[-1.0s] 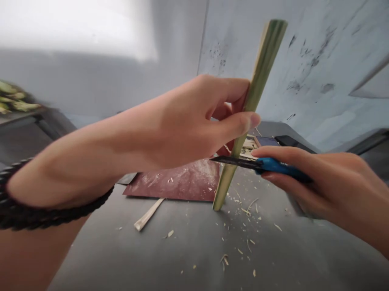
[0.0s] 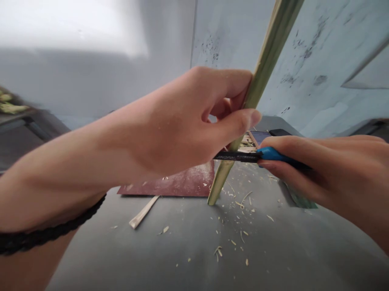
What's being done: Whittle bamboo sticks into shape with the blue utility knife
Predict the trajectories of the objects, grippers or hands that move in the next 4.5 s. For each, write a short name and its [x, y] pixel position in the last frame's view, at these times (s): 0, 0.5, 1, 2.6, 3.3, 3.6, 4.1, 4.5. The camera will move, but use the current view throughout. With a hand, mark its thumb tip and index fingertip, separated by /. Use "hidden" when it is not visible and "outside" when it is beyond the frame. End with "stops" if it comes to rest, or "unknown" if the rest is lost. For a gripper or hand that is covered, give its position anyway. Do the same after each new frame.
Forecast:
blue utility knife: [266, 154] [240, 181] [263, 157] [259, 156] [262, 155] [260, 155] [248, 156] [259, 156]
left hand: [249, 109]/[223, 135] [252, 121]/[247, 138] [253, 121]/[252, 137] [248, 119]/[240, 143] unknown
right hand: [261, 157]/[269, 163] [248, 184]/[260, 184] [261, 159]/[263, 162] [259, 157]/[263, 165] [265, 161]/[264, 164] [261, 159]/[261, 161] [243, 169]/[250, 171] [262, 160]/[261, 162]

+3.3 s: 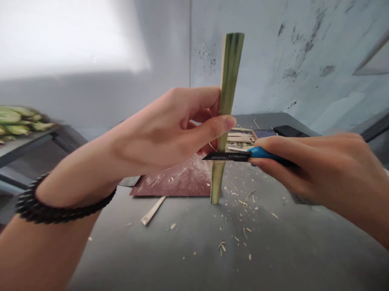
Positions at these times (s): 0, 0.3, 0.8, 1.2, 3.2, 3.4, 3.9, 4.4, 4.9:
green bamboo stick: [223, 140] [223, 140] [220, 141] [222, 140] hidden [215, 141] [213, 139] [208, 144] [205, 144]
blue utility knife: [255, 153] [253, 153] [241, 154] [252, 154] [256, 151] [251, 151] [240, 152] [242, 156] [234, 161]
right hand: [255, 158]/[260, 161] [251, 156]/[256, 159] [235, 167]/[246, 169] [254, 157]/[257, 159] [254, 155]/[257, 155] [249, 156]/[254, 158] [235, 159]/[245, 166] [236, 163]/[249, 172] [227, 166]/[223, 163]

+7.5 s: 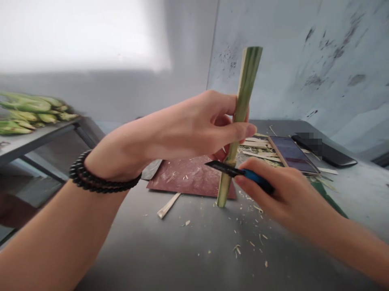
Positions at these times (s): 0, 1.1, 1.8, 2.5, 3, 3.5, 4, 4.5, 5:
green bamboo stick: [234, 147] [230, 140] [229, 143] [233, 144] stops
blue utility knife: [244, 174] [252, 161] [244, 183] [261, 165] [261, 166] [263, 165] [257, 163] [262, 164] [252, 162]
left hand: [253, 133]/[234, 148] [250, 133]/[233, 140] [247, 132]/[234, 143] [248, 133]/[236, 148] [244, 133]/[235, 146] [250, 132]/[236, 148] [248, 132]/[232, 142] [247, 132]/[234, 142] [253, 133]/[233, 141]
right hand: [235, 176]/[250, 188] [241, 163]/[254, 176] [236, 180]/[251, 191] [251, 167]/[265, 180] [251, 170]/[265, 181] [251, 168]/[266, 180] [247, 165]/[263, 179] [250, 167]/[265, 180] [241, 163]/[253, 175]

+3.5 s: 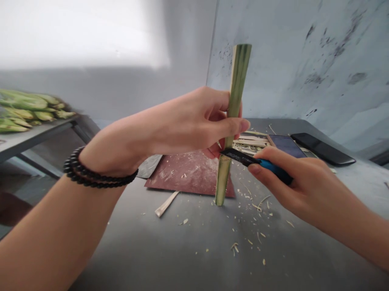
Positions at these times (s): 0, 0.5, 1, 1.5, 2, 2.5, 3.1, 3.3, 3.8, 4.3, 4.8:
green bamboo stick: [229, 141] [229, 139] [229, 141] [230, 140] [231, 140] [233, 142] [231, 140] [229, 142] [236, 145] stops
blue utility knife: [259, 163] [254, 161] [258, 163] [249, 160] [251, 162] [245, 167] [257, 161] [259, 160] [259, 159] [248, 157] [261, 150]
left hand: [246, 130]/[231, 146] [244, 130]/[227, 140] [243, 131]/[230, 140] [249, 131]/[229, 140] [244, 131]/[230, 140] [246, 131]/[234, 143] [246, 131]/[231, 142] [247, 131]/[234, 141] [260, 132]/[240, 144] [255, 132]/[239, 145] [255, 132]/[236, 145]
right hand: [248, 166]/[262, 179] [243, 164]/[259, 177] [247, 166]/[261, 178] [238, 162]/[250, 174] [242, 165]/[253, 179] [234, 171]/[241, 181] [245, 161]/[257, 176] [247, 165]/[257, 173] [253, 168]/[249, 168] [242, 166]/[239, 164] [256, 165]/[253, 162]

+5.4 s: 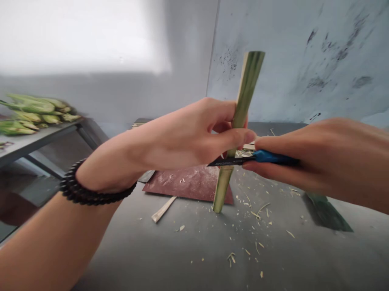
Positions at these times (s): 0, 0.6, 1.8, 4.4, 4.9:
green bamboo stick: [232, 151] [232, 154] [233, 152] [230, 152] [225, 147]
blue utility knife: [258, 157] [271, 157] hidden [269, 163] [263, 165]
left hand: [255, 143]/[235, 157] [251, 141]/[234, 155] [245, 139]/[237, 153] [242, 141]/[229, 151] [246, 135]/[231, 146]
right hand: [254, 169]/[251, 166] [266, 173]/[259, 167] unknown

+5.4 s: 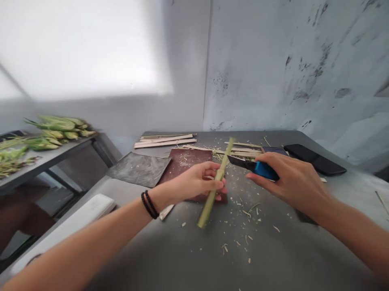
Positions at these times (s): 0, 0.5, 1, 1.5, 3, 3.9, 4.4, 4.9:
green bamboo stick: [211, 170] [211, 183] [216, 179] [219, 179] [221, 187] [221, 182] stops
blue utility knife: [257, 167] [238, 185] [236, 194] [236, 195] [261, 161] [237, 196] [238, 193] [237, 197]
right hand: [246, 173]/[254, 168] [233, 194]/[238, 186] [231, 203]/[227, 190] [231, 204]/[228, 190] [248, 172]/[255, 168] [234, 200]/[240, 198] [236, 195]/[243, 195] [233, 199]/[243, 200]

